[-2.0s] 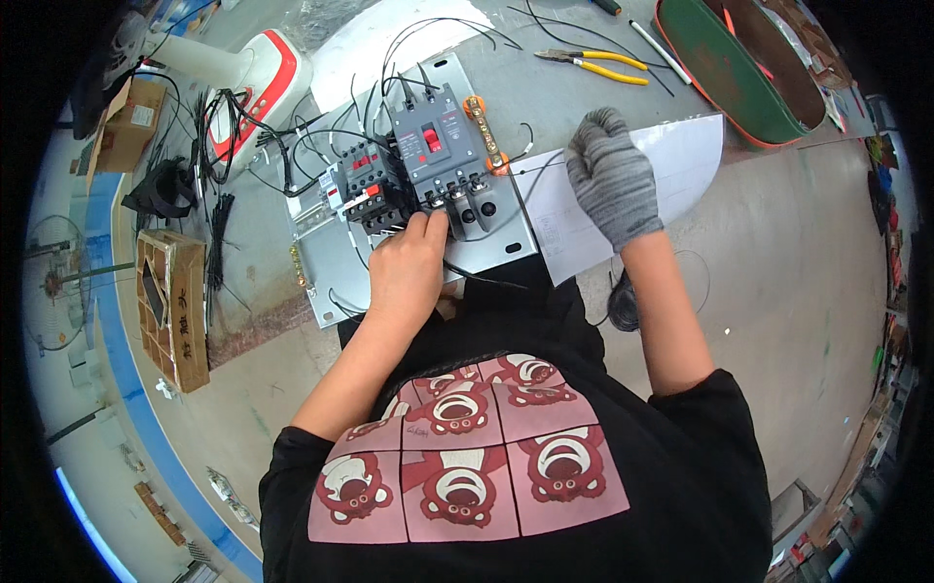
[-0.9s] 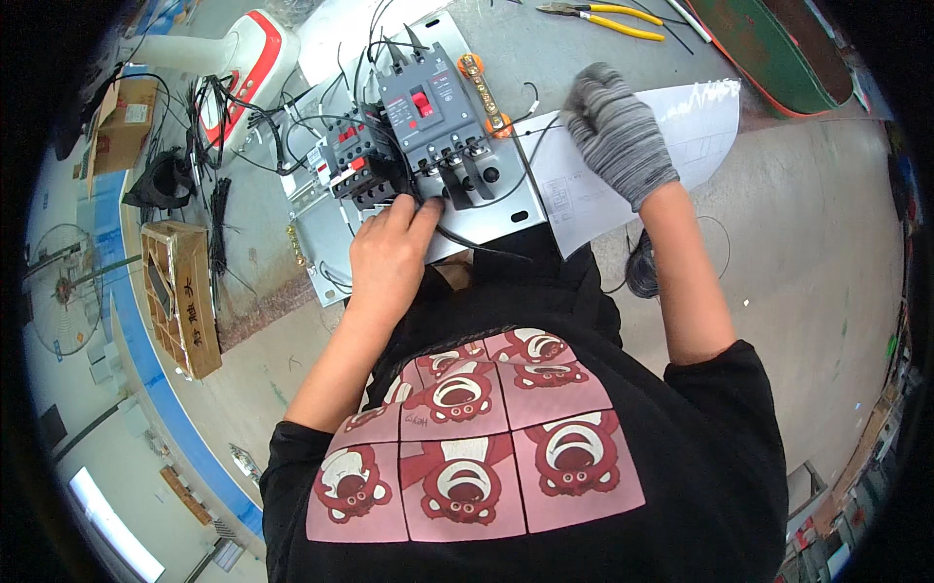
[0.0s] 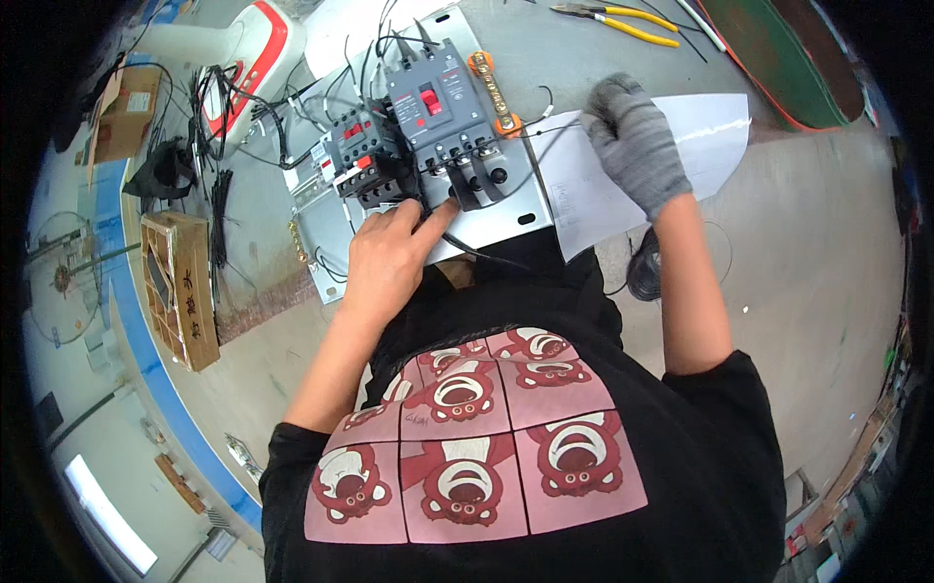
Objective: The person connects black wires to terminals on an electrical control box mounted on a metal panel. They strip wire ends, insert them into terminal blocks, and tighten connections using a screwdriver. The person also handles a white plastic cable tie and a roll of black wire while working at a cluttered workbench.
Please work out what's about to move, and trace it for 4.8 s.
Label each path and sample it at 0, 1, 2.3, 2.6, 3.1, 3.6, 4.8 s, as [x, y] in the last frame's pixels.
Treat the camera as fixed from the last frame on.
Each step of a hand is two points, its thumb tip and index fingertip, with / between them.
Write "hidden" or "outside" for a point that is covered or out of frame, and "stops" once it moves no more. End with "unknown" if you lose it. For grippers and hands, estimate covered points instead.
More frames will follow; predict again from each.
thin black wire: [537, 160] [534, 177] [509, 191] [506, 186] [502, 173] [493, 179] [497, 182]
left hand: [418, 237]/[446, 208] [428, 233]/[445, 195] [446, 234]/[473, 204] [447, 230]/[471, 195] [443, 213]/[460, 175] [433, 214]/[433, 200] [439, 217]/[446, 193]
right hand: [590, 114]/[596, 99] [595, 126]/[605, 116] [534, 180]/[524, 166] [531, 166]/[527, 155] [534, 148]/[528, 134] [531, 149]/[524, 134] [532, 162]/[530, 155]

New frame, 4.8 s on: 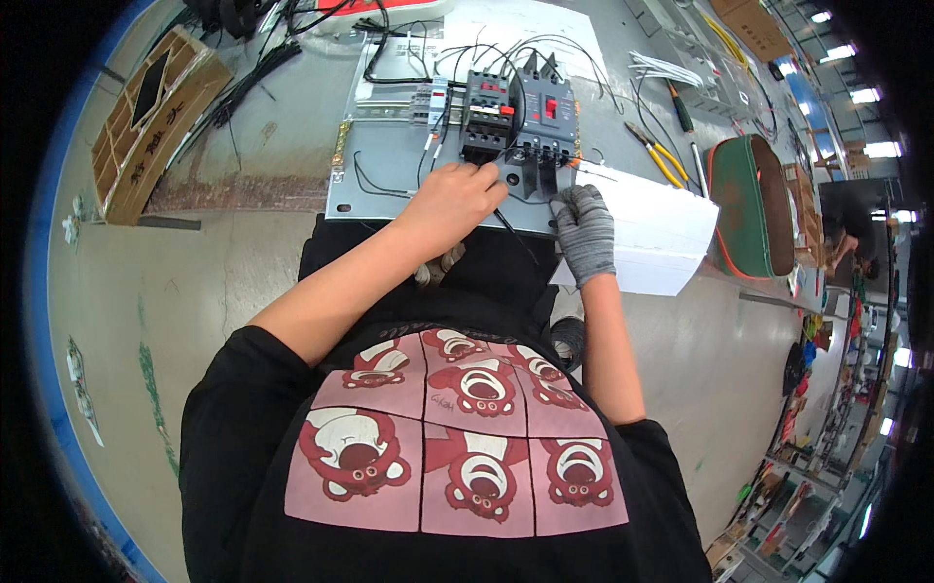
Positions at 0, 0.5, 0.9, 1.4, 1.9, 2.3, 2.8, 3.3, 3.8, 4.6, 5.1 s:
thin black wire: [531, 203] [553, 202] [551, 190] [601, 190] [640, 243] [584, 246] [590, 250] [572, 209] [599, 206] [633, 255] [520, 270]
yellow-handled cutting pliers: [660, 154] [660, 154] [660, 154] [660, 154] [660, 154] [660, 154] [648, 147] [652, 151] [763, 275] [601, 306] [698, 251]
left hand: [479, 201]/[497, 187] [470, 200]/[498, 183] [464, 201]/[491, 184] [567, 180]/[568, 171] [540, 188]/[593, 135] [518, 234]/[611, 173] [555, 236]/[550, 242] [547, 197]/[540, 208] [574, 192]/[569, 200] [623, 255]/[612, 257] [590, 163]/[602, 158]
right hand: [555, 205]/[557, 199] [597, 201]/[598, 193] [602, 167]/[602, 162] [632, 209]/[634, 199] [673, 253]/[677, 245] [623, 240]/[627, 226] [657, 167]/[667, 154] [666, 169]/[669, 150] [749, 296]/[769, 245] [590, 326]/[595, 289] [675, 248]/[674, 249]

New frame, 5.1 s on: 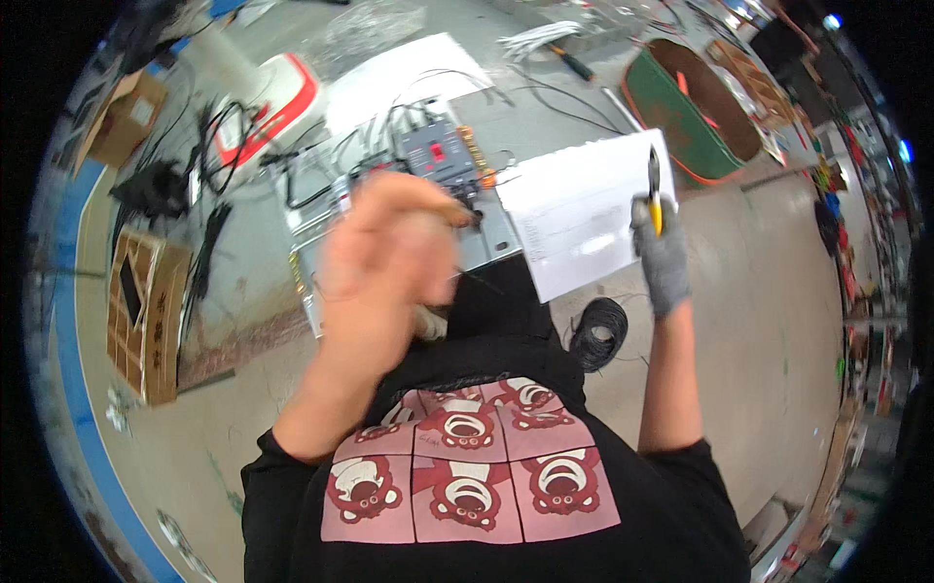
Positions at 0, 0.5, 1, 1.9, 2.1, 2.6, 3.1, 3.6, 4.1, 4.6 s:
thin black wire: [440, 335] [222, 470] [146, 345] [288, 420] [193, 415] [265, 337] hidden hidden hidden [270, 290]
yellow-handled cutting pliers: [655, 197] [565, 130] [580, 146] stops
long white marker tube: hidden hidden hidden hidden hidden [170, 329] [170, 329] [170, 329] [169, 323] [221, 316]
left hand: [426, 234]/[445, 214] [83, 469]/[101, 485] unknown
right hand: [630, 208]/[633, 207] [566, 129]/[579, 108] [289, 432]/[258, 360] [583, 313]/[585, 321] [625, 311]/[624, 319] [269, 354]/[275, 335] [290, 226]/[289, 222] [276, 263]/[294, 255] [279, 287]/[290, 279] [276, 297]/[277, 278]

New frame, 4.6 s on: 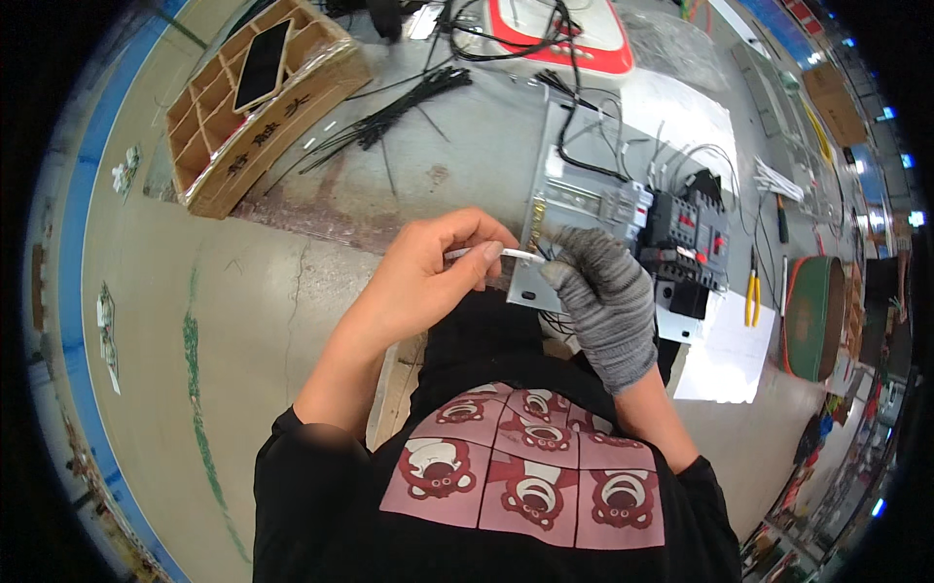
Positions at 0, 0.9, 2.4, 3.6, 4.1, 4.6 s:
thin black wire: [544, 254] [597, 284] [586, 306] hidden hidden hidden
long white marker tube: [493, 252] [565, 298] [575, 283] [578, 291] [539, 254] [610, 334]
left hand: [497, 248]/[507, 245] [549, 289]/[552, 271] [564, 285]/[572, 279] [561, 284]/[565, 285] [492, 228]/[503, 228] [602, 340]/[609, 330]
right hand: [552, 270]/[561, 248] [601, 305]/[602, 305] [600, 327]/[598, 309] [586, 320]/[585, 304] [615, 390]/[605, 382] [605, 345]/[604, 345]

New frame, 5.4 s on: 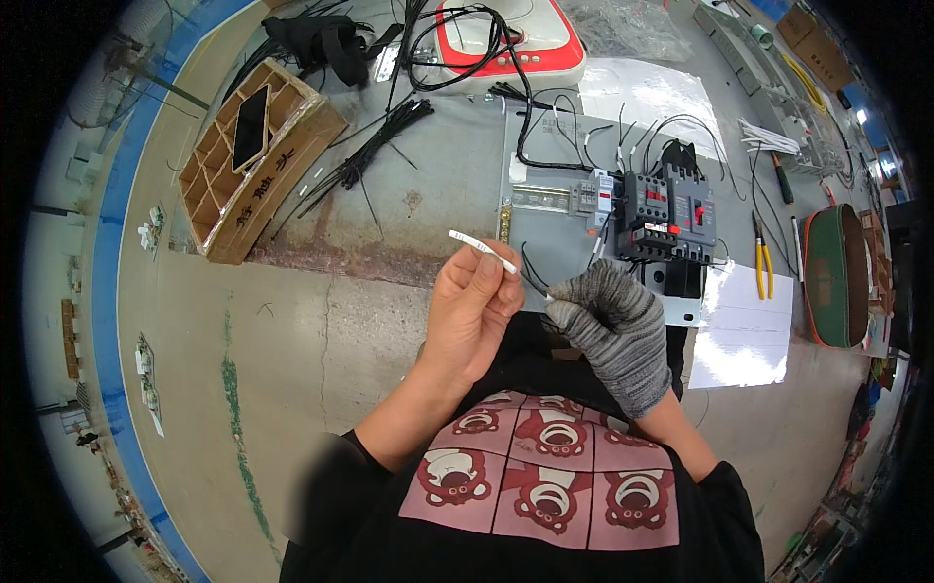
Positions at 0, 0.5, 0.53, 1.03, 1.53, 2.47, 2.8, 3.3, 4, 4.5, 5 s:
thin black wire: [536, 286] [545, 291] [547, 291] [571, 286] [592, 281] [592, 243] [569, 228] [562, 247] hidden hidden [552, 258]
long white marker tube: [483, 249] [506, 270] [508, 271] [478, 230] [491, 104] [503, 156] [552, 234] [532, 257] [331, 217] hidden hidden
short white marker sleeve: hidden hidden hidden hidden hidden [485, 162] [492, 196] [507, 263] hidden hidden hidden
left hand: [489, 254]/[503, 265] [529, 283]/[528, 280] [532, 284]/[531, 280] [465, 226]/[473, 228] [495, 112]/[481, 116] [504, 176]/[500, 176] [543, 243]/[544, 236] [532, 272]/[534, 241] [336, 211]/[338, 202] [308, 186]/[303, 187] [318, 173]/[319, 165]
right hand: [554, 310]/[561, 298] [556, 307]/[562, 296] [554, 306]/[559, 296] [539, 328]/[540, 336] [605, 285]/[594, 301] [594, 249]/[581, 259] [574, 240]/[563, 254] [560, 266]/[563, 266] [568, 278]/[570, 277] [551, 278]/[557, 276] [552, 273]/[557, 275]

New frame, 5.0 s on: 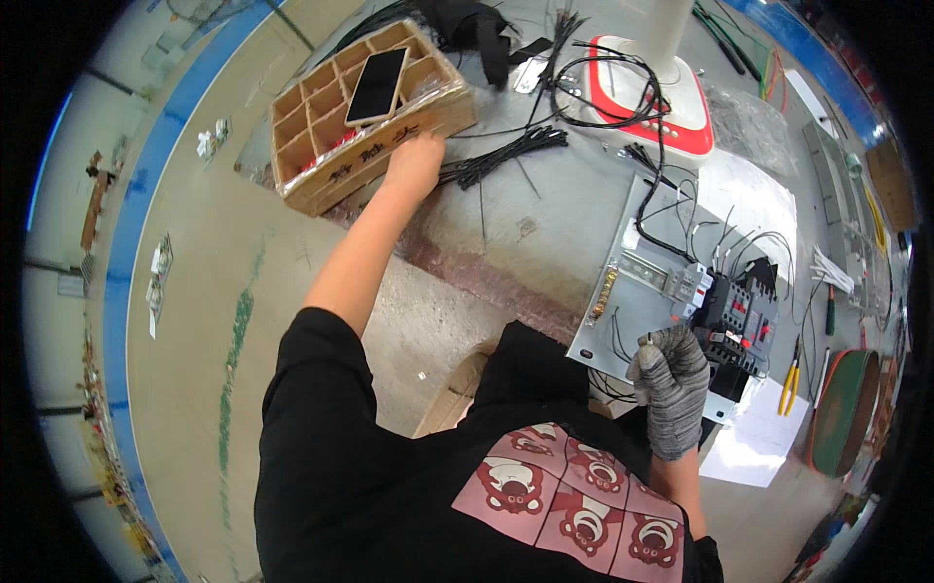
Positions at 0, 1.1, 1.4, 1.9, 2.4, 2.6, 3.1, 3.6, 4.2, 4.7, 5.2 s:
thin black wire: [649, 337] hidden hidden [655, 340] [676, 441] [687, 453] [707, 447] [768, 445] [732, 418] [735, 422] [729, 438]
short white marker sleeve: hidden hidden hidden hidden [679, 425] [690, 442] [711, 443] [726, 444] hidden hidden hidden
left hand: [427, 158]/[431, 151] [389, 70]/[387, 69] [422, 82]/[422, 78] [615, 274]/[623, 264] [689, 414]/[681, 418] [704, 427]/[693, 428] [742, 425]/[727, 424] [714, 448]/[703, 448] [702, 409]/[697, 405] [695, 402]/[695, 397] [705, 425]/[709, 420]
right hand: [646, 350]/[647, 352] [685, 376]/[683, 380] [672, 357]/[672, 361] [663, 362]/[647, 366] [680, 458]/[663, 455] [690, 463]/[674, 461] [698, 453]/[689, 443] [748, 439]/[740, 430] [774, 438]/[763, 425] [788, 449]/[783, 432] [770, 455]/[753, 434]

